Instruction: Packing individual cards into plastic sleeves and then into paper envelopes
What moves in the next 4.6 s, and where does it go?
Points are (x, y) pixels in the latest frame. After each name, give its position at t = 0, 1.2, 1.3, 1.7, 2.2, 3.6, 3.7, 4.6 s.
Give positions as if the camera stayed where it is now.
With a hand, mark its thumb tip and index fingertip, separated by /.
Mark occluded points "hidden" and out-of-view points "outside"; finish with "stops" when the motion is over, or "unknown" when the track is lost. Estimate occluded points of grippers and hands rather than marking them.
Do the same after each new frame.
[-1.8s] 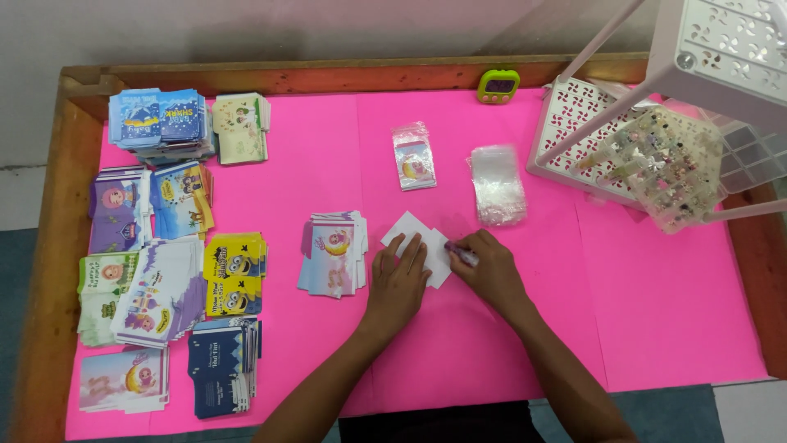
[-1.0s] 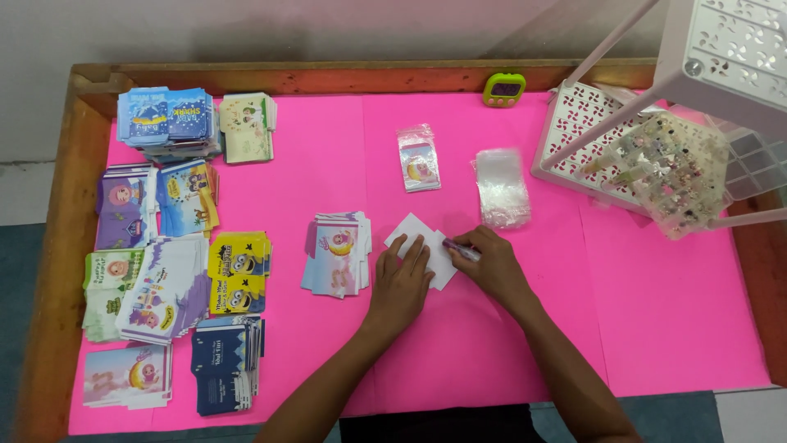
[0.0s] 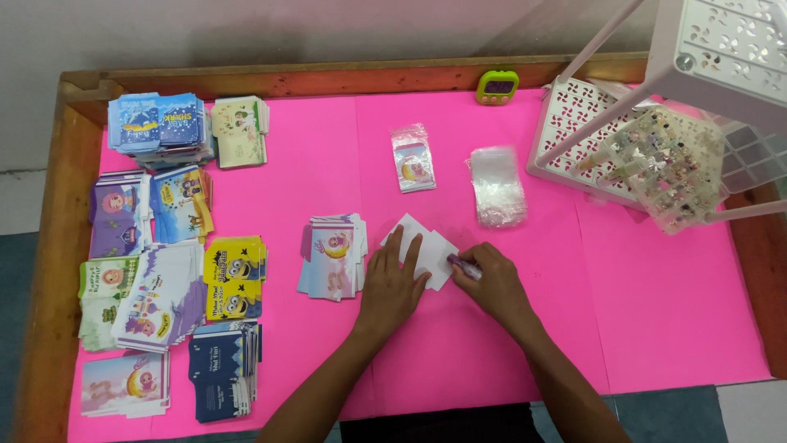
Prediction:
small purple glue stick: (465, 266) (473, 282) (487, 264) (556, 221) (542, 216) stops
left hand: (428, 270)/(419, 237) (426, 271)/(432, 254) (423, 275)/(433, 258) (450, 291)/(446, 260) (445, 298)/(443, 260) (429, 273)/(437, 268) (427, 276)/(435, 273) (428, 280)/(436, 276)
right hand: (451, 269)/(461, 259) (463, 289)/(462, 272) (478, 271)/(479, 246) (539, 227)/(554, 213) (527, 226)/(567, 202) (450, 265)/(454, 260) stops

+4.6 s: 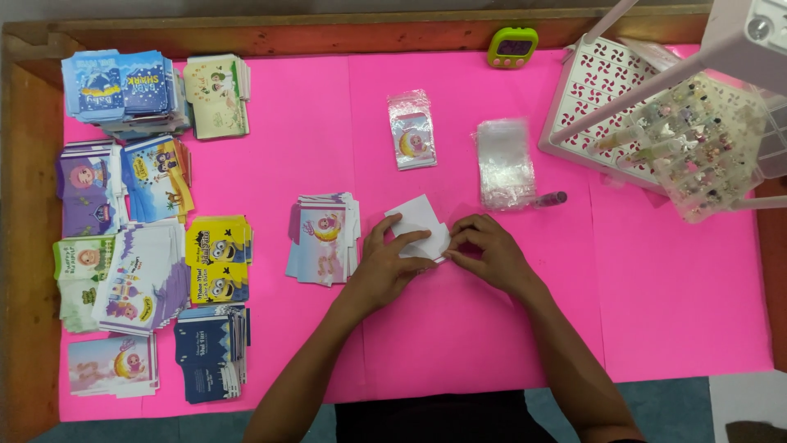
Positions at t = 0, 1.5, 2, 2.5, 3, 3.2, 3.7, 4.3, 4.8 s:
small printed paper envelope, white inside: (418, 231) (418, 235) (420, 235) (420, 237) (419, 237) (419, 235) (421, 237) (420, 237) (422, 250)
left hand: (424, 268)/(433, 264) (411, 278)/(431, 266) (411, 278)/(432, 245) (409, 280)/(431, 248) (408, 278)/(429, 247) (409, 277)/(428, 247) (408, 278)/(428, 247) (411, 276)/(426, 243) (431, 268)/(426, 250)
right hand: (448, 255)/(452, 249) (453, 262)/(450, 253) (419, 277)/(435, 284) (451, 270)/(457, 276) (429, 278)/(441, 284) (421, 279)/(432, 285) (467, 261)/(477, 267) (462, 259)/(469, 266) (447, 247)/(453, 212)

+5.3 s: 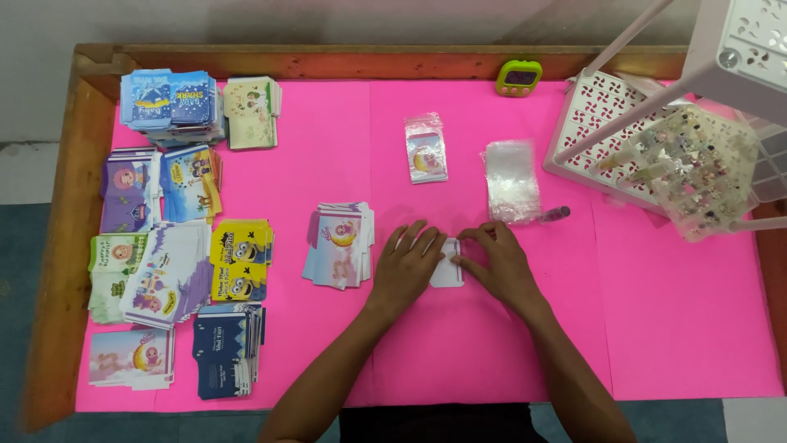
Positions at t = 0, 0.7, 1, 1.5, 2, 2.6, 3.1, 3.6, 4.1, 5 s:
small printed paper envelope, white inside: (432, 261) (432, 261) (431, 262) (429, 262) (429, 264) (429, 262) (428, 263) (429, 262) (444, 282) (450, 279)
left hand: (442, 252)/(443, 235) (438, 254)/(444, 241) (435, 258)/(444, 245) (430, 260)/(440, 247) (433, 261)/(438, 251) (430, 259)/(437, 247) (428, 259)/(436, 247) (431, 255)/(436, 240) (435, 256)/(428, 257) (439, 264)/(434, 258)
right hand: (456, 260)/(460, 235) (483, 253)/(462, 243) (484, 251)/(461, 235) (476, 240)/(465, 229) (435, 240)/(451, 249) (455, 239)/(464, 246) (467, 242)/(477, 249) (460, 258)/(463, 244) (447, 247)/(444, 241) (448, 238)/(448, 245)

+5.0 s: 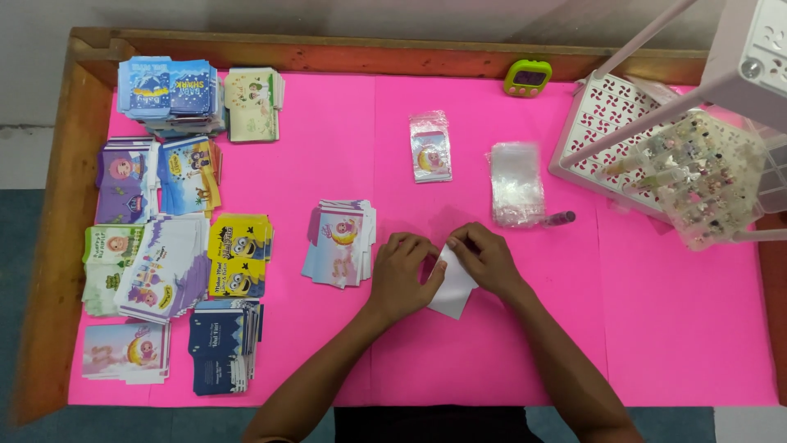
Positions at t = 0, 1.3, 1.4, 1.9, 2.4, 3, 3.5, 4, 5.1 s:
small printed paper envelope, white inside: (451, 281) (443, 255) (441, 249) (438, 245) (444, 237) (455, 242) (449, 232) (446, 234) (442, 226)
left hand: (441, 264)/(436, 258) (422, 246)/(421, 227) (421, 244)/(417, 223) (419, 247)/(411, 219) (441, 263)/(429, 224) (438, 251)/(435, 238) (426, 243)/(429, 240) (435, 250)/(431, 244) (428, 240)/(429, 236)
right hand: (450, 239)/(451, 245) (478, 240)/(459, 233) (471, 243)/(452, 235) (456, 255)/(443, 253) (452, 244)/(462, 232) (460, 239)/(482, 214) (449, 245)/(467, 213) stops

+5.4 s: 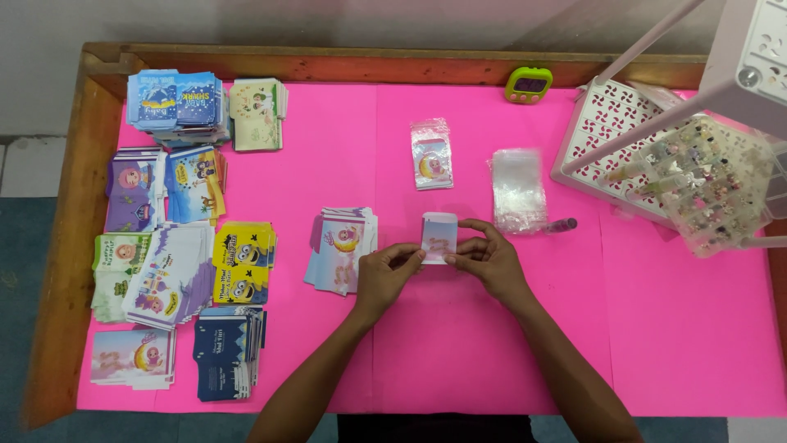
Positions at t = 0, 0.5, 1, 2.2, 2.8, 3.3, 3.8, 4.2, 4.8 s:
small printed paper envelope, white inside: (439, 239) (442, 241) (439, 240) (446, 252) stops
right hand: (448, 264)/(460, 223) (449, 265)/(457, 228) (450, 265)/(457, 235) (455, 249)/(458, 256) (458, 249)/(463, 258) (459, 248)/(464, 259) (462, 246)/(463, 258) (459, 249)/(461, 257) (455, 249)/(461, 263)

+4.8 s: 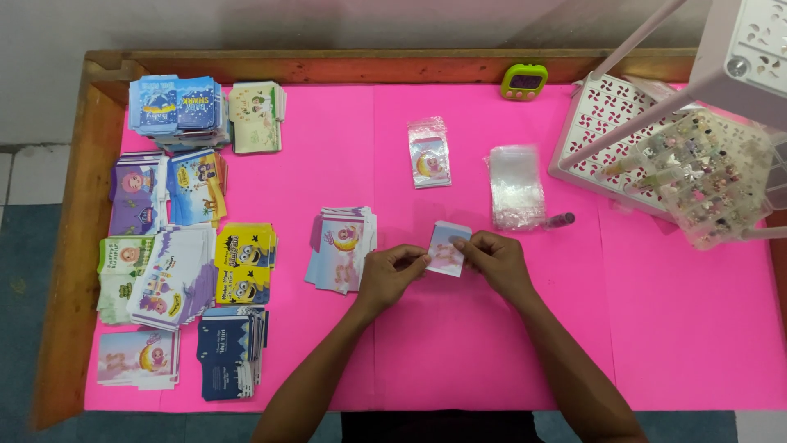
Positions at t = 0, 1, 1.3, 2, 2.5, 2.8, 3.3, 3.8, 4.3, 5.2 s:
small printed paper envelope, white inside: (448, 249) (446, 244) (440, 260) (443, 279) (442, 291) (421, 276) (433, 252) (444, 268) (442, 289) (433, 249)
left hand: (428, 259)/(429, 255) (429, 256)/(429, 253) (436, 257)/(426, 240) (433, 256)/(431, 255) (435, 264)/(434, 266) (410, 247)/(413, 250) (437, 268)/(436, 265) (432, 253)/(428, 238) (434, 259)/(433, 262) (417, 242)/(408, 230)
right hand: (457, 243)/(463, 257) (452, 245)/(454, 254) (450, 252)/(444, 255) (446, 267)/(438, 268) (440, 268)/(441, 280) (441, 271)/(447, 286) (452, 247)/(442, 266) (447, 254)/(440, 263) (442, 268)/(440, 276) (451, 248)/(451, 246)

